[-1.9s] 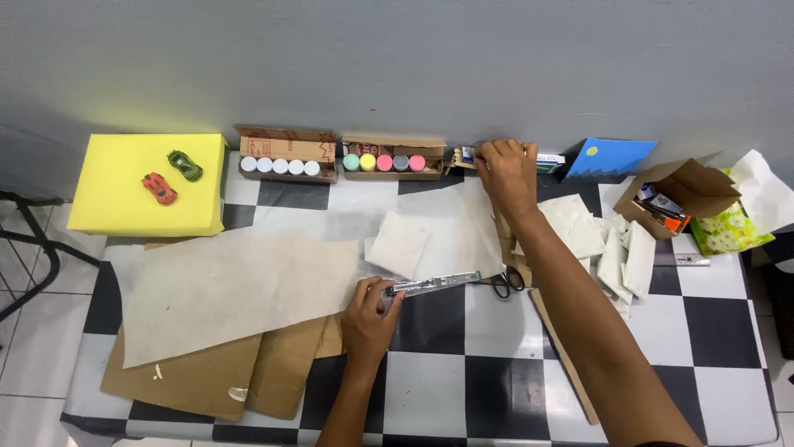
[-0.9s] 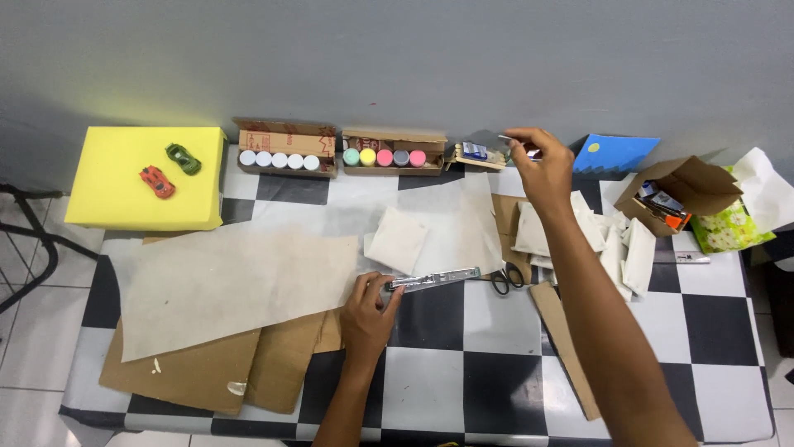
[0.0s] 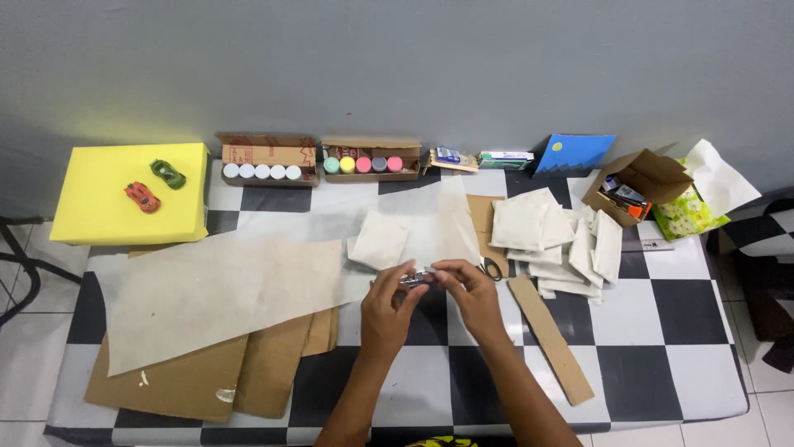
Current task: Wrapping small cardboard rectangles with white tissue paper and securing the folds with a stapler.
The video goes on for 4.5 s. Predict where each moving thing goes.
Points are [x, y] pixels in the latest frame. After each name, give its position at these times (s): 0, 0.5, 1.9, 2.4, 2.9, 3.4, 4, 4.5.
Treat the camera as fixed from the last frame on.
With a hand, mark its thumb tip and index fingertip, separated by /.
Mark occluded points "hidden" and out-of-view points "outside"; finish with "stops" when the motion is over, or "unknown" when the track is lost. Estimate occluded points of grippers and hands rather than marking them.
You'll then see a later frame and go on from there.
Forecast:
strip of silver staples: [426, 269] [427, 278] [421, 252] [425, 197] [431, 199] [431, 199] [454, 189] [472, 181]
short strip of silver staples: hidden hidden [448, 277] [448, 301] [449, 298] hidden hidden hidden
left hand: [425, 286]/[413, 265] [429, 283]/[426, 275] [421, 254]/[425, 244] [432, 199]/[434, 194] [417, 188]/[426, 180] [391, 297]/[386, 281] [385, 295]/[379, 279] [382, 292]/[371, 274]
right hand: [434, 274]/[430, 262] [431, 283]/[425, 274] [445, 285]/[443, 268] [454, 314]/[447, 298] [455, 306]/[447, 291] [453, 219]/[440, 214] [435, 200]/[437, 193] [492, 188]/[473, 180]

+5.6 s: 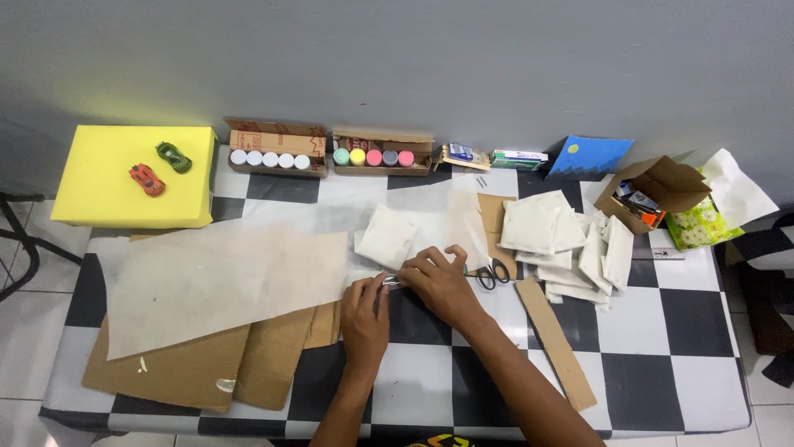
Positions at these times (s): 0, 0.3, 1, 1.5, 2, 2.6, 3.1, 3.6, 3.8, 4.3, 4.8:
small green metal stapler: [397, 281] [398, 280] [409, 280] [399, 279] [408, 279] [411, 280] [419, 285] [400, 294] [406, 296] [408, 295] [430, 286]
left hand: [386, 288]/[384, 273] [386, 287]/[385, 273] [385, 288]/[387, 274] [383, 288]/[386, 275] [383, 288]/[383, 275] [384, 288]/[386, 279] [393, 292]/[391, 288] [411, 304]/[393, 288] [413, 312]/[378, 273] [409, 311]/[379, 274] [381, 254]/[354, 233]
right hand: [405, 272]/[403, 276] [405, 277]/[404, 276] [414, 278]/[417, 282] [403, 295]/[399, 282] [408, 288]/[410, 280] [423, 286]/[422, 270] [435, 286]/[435, 265] [392, 308]/[402, 277] [406, 301]/[408, 281] [410, 303]/[413, 284] [423, 295]/[435, 279]

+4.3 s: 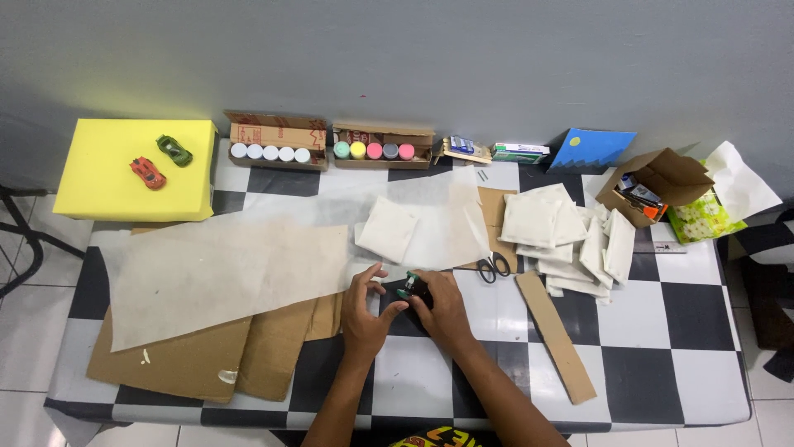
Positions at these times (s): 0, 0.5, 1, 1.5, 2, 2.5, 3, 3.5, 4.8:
small green metal stapler: [408, 287] [431, 278] [442, 280] [473, 270] [469, 271] [449, 267] [442, 282] [439, 283] [447, 279]
tissue-wrapped cardboard rectangle: [387, 230] [387, 230] [401, 228] [418, 248] [415, 254] [403, 252] [409, 255] [409, 259] [421, 260]
left hand: [409, 302]/[379, 265] [381, 246]/[354, 224] [400, 236]/[376, 215] [423, 265]/[406, 243] [430, 265]/[414, 250] [421, 260]/[405, 245] [432, 266]/[414, 250] [435, 268]/[414, 250] [443, 276]/[434, 259]
right hand: [410, 294]/[413, 275] [423, 286]/[435, 271] [424, 273]/[433, 277] [440, 265]/[460, 273] [434, 269]/[455, 275] [458, 269]/[439, 264] [442, 284]/[440, 264] [439, 286]/[436, 269] [447, 281]/[440, 269]

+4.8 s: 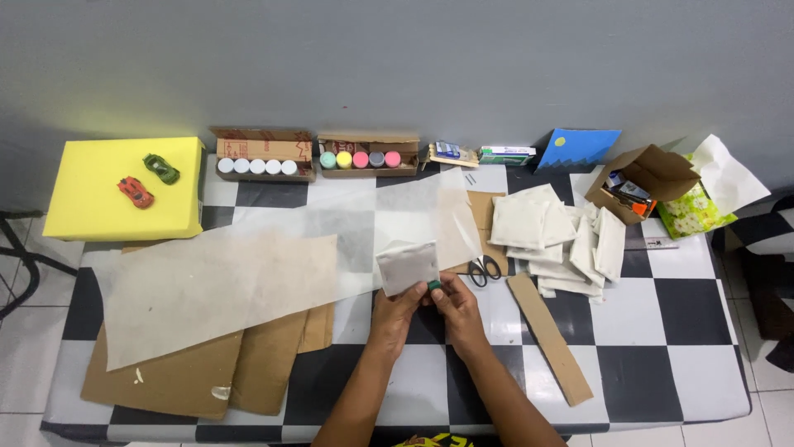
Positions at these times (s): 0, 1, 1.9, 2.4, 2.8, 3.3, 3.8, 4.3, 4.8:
small green metal stapler: [434, 286] [431, 285] [419, 274] [454, 271] [453, 266] [454, 265] [421, 290] [413, 292] [415, 291]
tissue-wrapped cardboard rectangle: [407, 267] [403, 266] [394, 259] [397, 250] [404, 254] [398, 247] [403, 246] [408, 247] [413, 250]
left hand: [429, 282]/[420, 266] [424, 276]/[406, 253] [409, 276]/[398, 262] [390, 269]/[385, 271] [406, 268]/[405, 269] [392, 268]/[392, 259] [400, 270]/[399, 263] [413, 266]/[408, 254] [418, 267]/[412, 253]
right hand: [434, 287]/[427, 276] [431, 288]/[426, 273] [420, 276]/[415, 266] [433, 275]/[433, 267] [426, 268]/[433, 266] [447, 267]/[441, 258] [425, 293]/[409, 286] [406, 299]/[416, 284] [408, 295]/[414, 279]

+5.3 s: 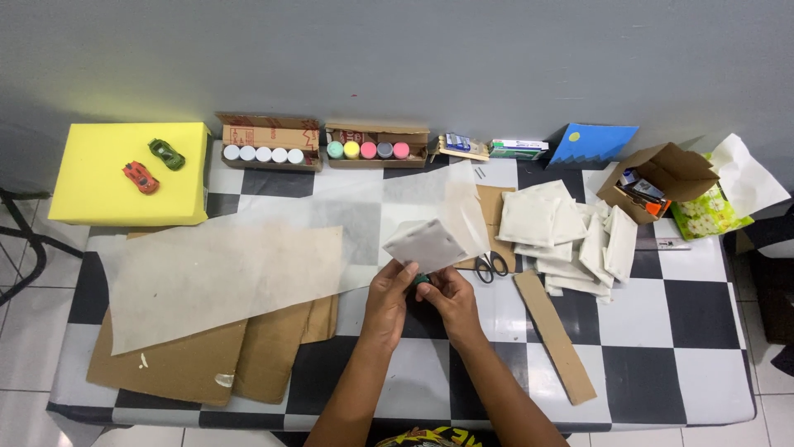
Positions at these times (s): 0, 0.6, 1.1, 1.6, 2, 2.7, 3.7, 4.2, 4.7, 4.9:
small green metal stapler: [422, 279] [422, 271] [428, 272] [461, 280] [464, 279] [460, 279] stops
tissue-wrapped cardboard rectangle: [424, 247] [426, 250] [405, 232] [418, 258] [421, 254] [417, 256] [420, 255] [413, 260] stops
left hand: [419, 263]/[416, 247] [430, 265]/[429, 269] [398, 249]/[398, 255] [403, 271]/[403, 274] [408, 282]/[404, 268] [410, 282]/[402, 264] [400, 282]/[391, 262] [411, 283]/[403, 271] [419, 280]/[411, 268] [417, 280]/[409, 266]
right hand: [419, 282]/[423, 278] [422, 272]/[424, 271] [427, 278]/[427, 267] [429, 273]/[441, 272] [431, 274]/[443, 274] [426, 277]/[439, 276] [428, 277]/[444, 286] stops

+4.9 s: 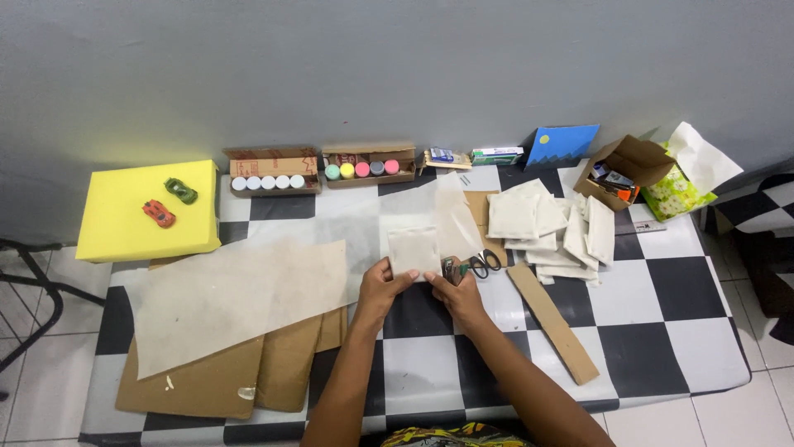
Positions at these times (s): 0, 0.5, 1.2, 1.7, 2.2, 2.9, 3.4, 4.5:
small green metal stapler: [454, 271] [426, 281] [428, 280] [426, 280] [425, 281] [425, 277] [424, 281] hidden
right hand: [425, 274]/[441, 279] [422, 283]/[426, 274] [427, 282]/[427, 271] [417, 284]/[419, 269] [420, 282]/[419, 271] stops

